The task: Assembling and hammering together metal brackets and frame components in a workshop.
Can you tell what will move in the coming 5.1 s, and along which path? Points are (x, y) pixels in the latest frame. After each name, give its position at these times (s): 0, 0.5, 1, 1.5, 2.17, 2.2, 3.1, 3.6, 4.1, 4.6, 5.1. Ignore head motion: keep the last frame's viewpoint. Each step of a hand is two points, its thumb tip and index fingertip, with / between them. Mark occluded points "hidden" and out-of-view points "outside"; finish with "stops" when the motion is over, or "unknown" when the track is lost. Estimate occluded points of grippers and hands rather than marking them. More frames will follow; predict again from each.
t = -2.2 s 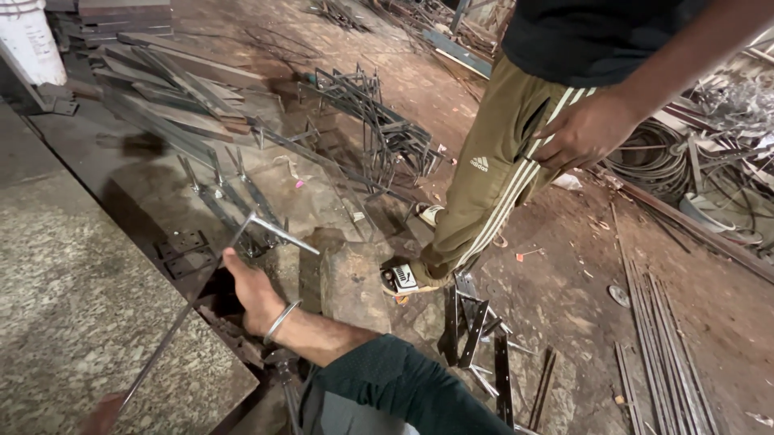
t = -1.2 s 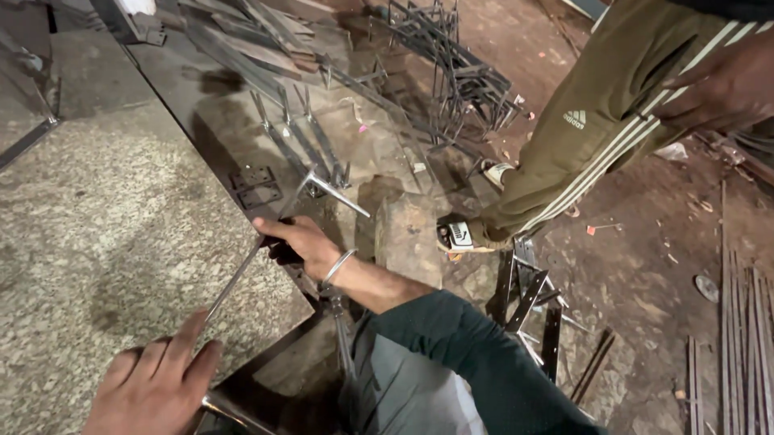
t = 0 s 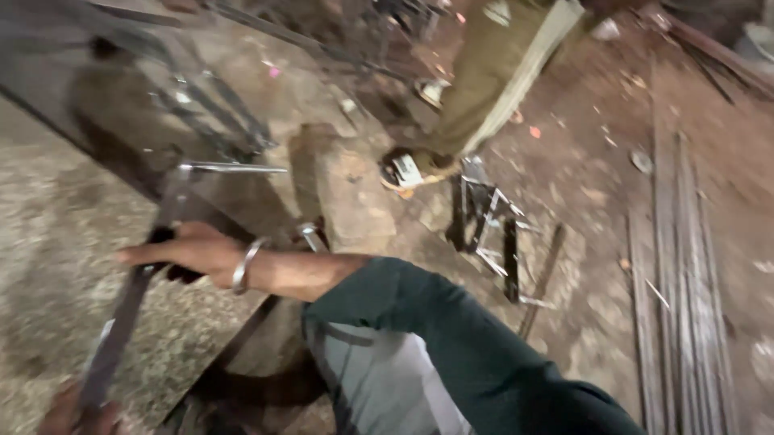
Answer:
steel flat-bar bracket with two pins: (135, 288) (125, 286) (110, 270) (93, 271) (66, 290) (69, 289) (88, 389) (101, 332) (155, 330) (110, 324) (98, 331)
left hand: (90, 404)/(84, 386) (81, 429)/(85, 394) outside/(62, 414) outside/(45, 421) outside outside outside outside/(31, 418) outside (14, 416)/outside outside
right hand: (126, 256)/(144, 269) (140, 207)/(155, 236) (163, 167)/(142, 207) (109, 207)/(112, 211) (130, 218)/(134, 218) (129, 221)/(132, 221) (204, 229)/(219, 226) (232, 249)/(233, 245) (254, 282)/(248, 264) (260, 284)/(250, 261) (249, 289)/(234, 266)

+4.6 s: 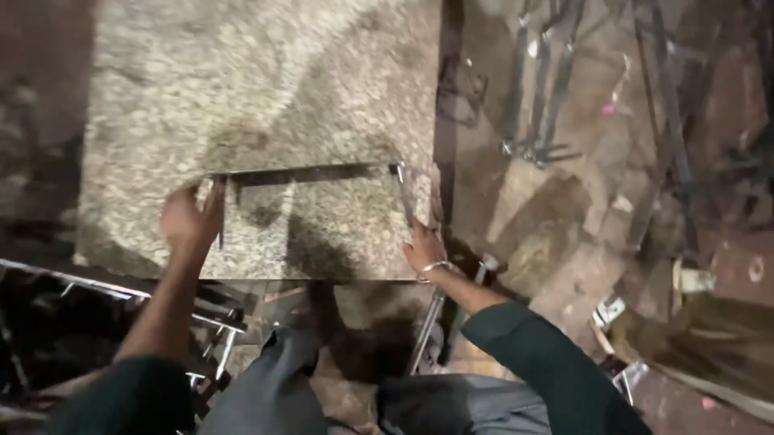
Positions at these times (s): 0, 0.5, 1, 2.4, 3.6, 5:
steel flat-bar bracket with two pins: (308, 174) (296, 168) (297, 160) (296, 167) (382, 187) (474, 257)
hammer with steel pipe handle: (427, 326) (427, 326) (427, 326) (427, 326) (469, 327) (602, 340)
left hand: (220, 185)/(197, 181) (217, 234)/(200, 235) (232, 262)/(213, 241) (248, 204)/(233, 178) (332, 211)/(320, 204) (429, 264)/(418, 256)
right hand: (404, 245)/(414, 221) (398, 244)/(405, 216) (403, 247)/(407, 211) (426, 300)/(434, 272) (437, 368)/(441, 366) (538, 352)/(523, 357)

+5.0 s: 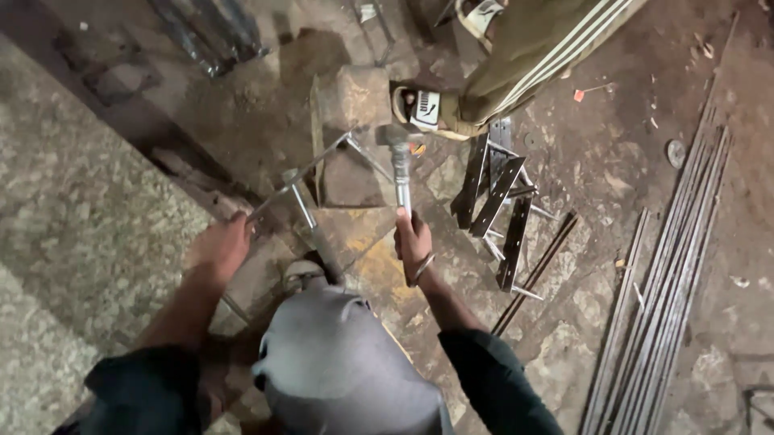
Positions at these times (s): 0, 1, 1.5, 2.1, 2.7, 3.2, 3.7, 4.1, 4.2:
steel flat-bar bracket with two pins: (290, 184) outside outside outside outside outside outside outside hidden
hammer with steel pipe handle: (402, 181) (293, 275) (285, 314) stops
left hand: (252, 229)/(241, 229) outside outside outside outside outside/(142, 433) (226, 398)/(232, 372) outside outside
right hand: (399, 215)/(396, 227) (295, 257)/(285, 230) (193, 277)/(172, 237) (190, 272)/(162, 239) (177, 232)/(185, 209) (136, 293)/(112, 252) (189, 283)/(162, 253) (180, 282)/(156, 248) (189, 282)/(160, 249)

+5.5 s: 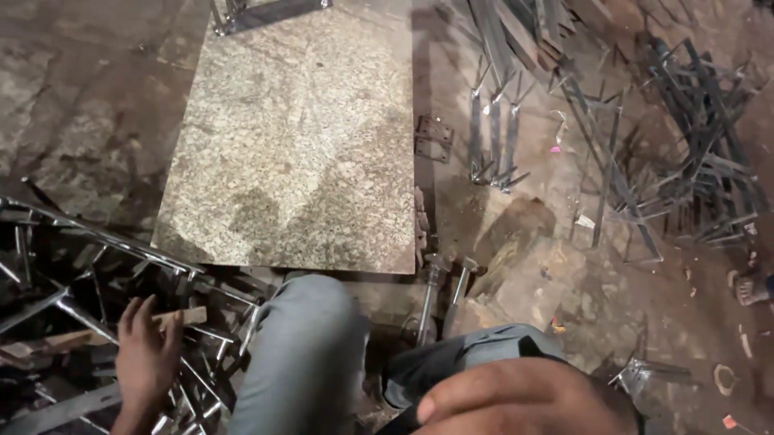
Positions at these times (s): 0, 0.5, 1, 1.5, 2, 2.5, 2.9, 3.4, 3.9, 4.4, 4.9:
steel flat-bar bracket with two pins: hidden hidden hidden outside outside outside outside (287, 186) (332, 182) (343, 195) (338, 191)
left hand: (179, 314)/(151, 297) (172, 315)/(140, 298) (34, 369)/outside (83, 382)/(54, 376) outside outside outside (110, 191)/(144, 204) (190, 209)/(203, 205) (242, 213)/(243, 201) (248, 189)/(250, 200)

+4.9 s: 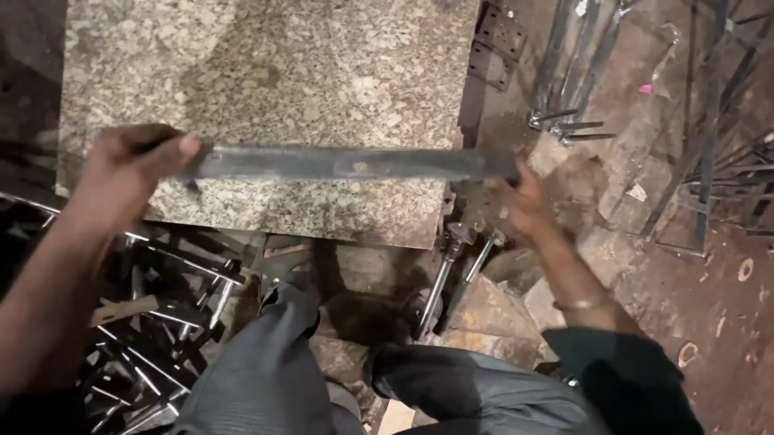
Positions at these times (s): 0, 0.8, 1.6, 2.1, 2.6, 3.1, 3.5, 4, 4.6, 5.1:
steel flat-bar bracket with two pins: (351, 163) (297, 126) (298, 125) (271, 96) (282, 78) (287, 80) (289, 85) (311, 170) (323, 233) (325, 228)
left hand: (199, 141)/(203, 153) (174, 137)/(188, 147) (292, 241)/(304, 258) (180, 171)/(185, 182) (208, 178)/(186, 156) (220, 199)/(203, 184) (206, 179)/(190, 184) (169, 156)/(164, 168) (216, 165)/(200, 178) (194, 179)/(199, 164)
right hand: (482, 179)/(484, 158) (421, 156)/(419, 148) (297, 262)/(290, 239) (421, 142)/(435, 119) (408, 180)/(419, 149) (404, 180)/(415, 144) (402, 167)/(411, 136) (430, 131)/(438, 128) (410, 178)/(427, 176) (430, 171)/(422, 149)

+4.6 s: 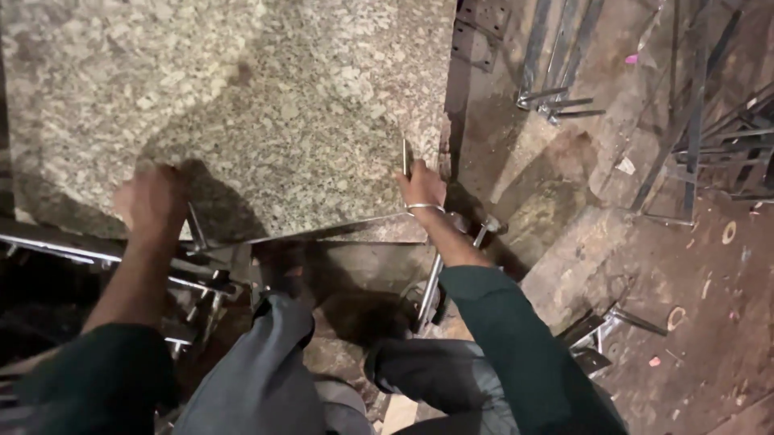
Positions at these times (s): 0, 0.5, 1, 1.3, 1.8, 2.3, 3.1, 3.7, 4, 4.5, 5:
steel flat-bar bracket with two pins: (308, 233) (310, 229) (311, 232) (311, 228) (333, 219) (586, 129) (468, 165) stops
left hand: (188, 170)/(172, 184) (164, 187)/(168, 170) (169, 189)/(170, 169) (178, 178)/(170, 173) (221, 164)/(210, 162) (241, 193)/(226, 169) (223, 212)/(207, 191) (72, 345)/(35, 317) outside outside outside
right hand: (394, 171)/(412, 169) (414, 163)/(405, 141) (412, 165)/(402, 141) (404, 160)/(413, 145) (454, 223)/(453, 223) (662, 130)/(645, 145) (539, 83)/(565, 66) (388, 227)/(366, 189) (391, 237)/(363, 192) (400, 237)/(377, 194) (393, 240)/(377, 198)

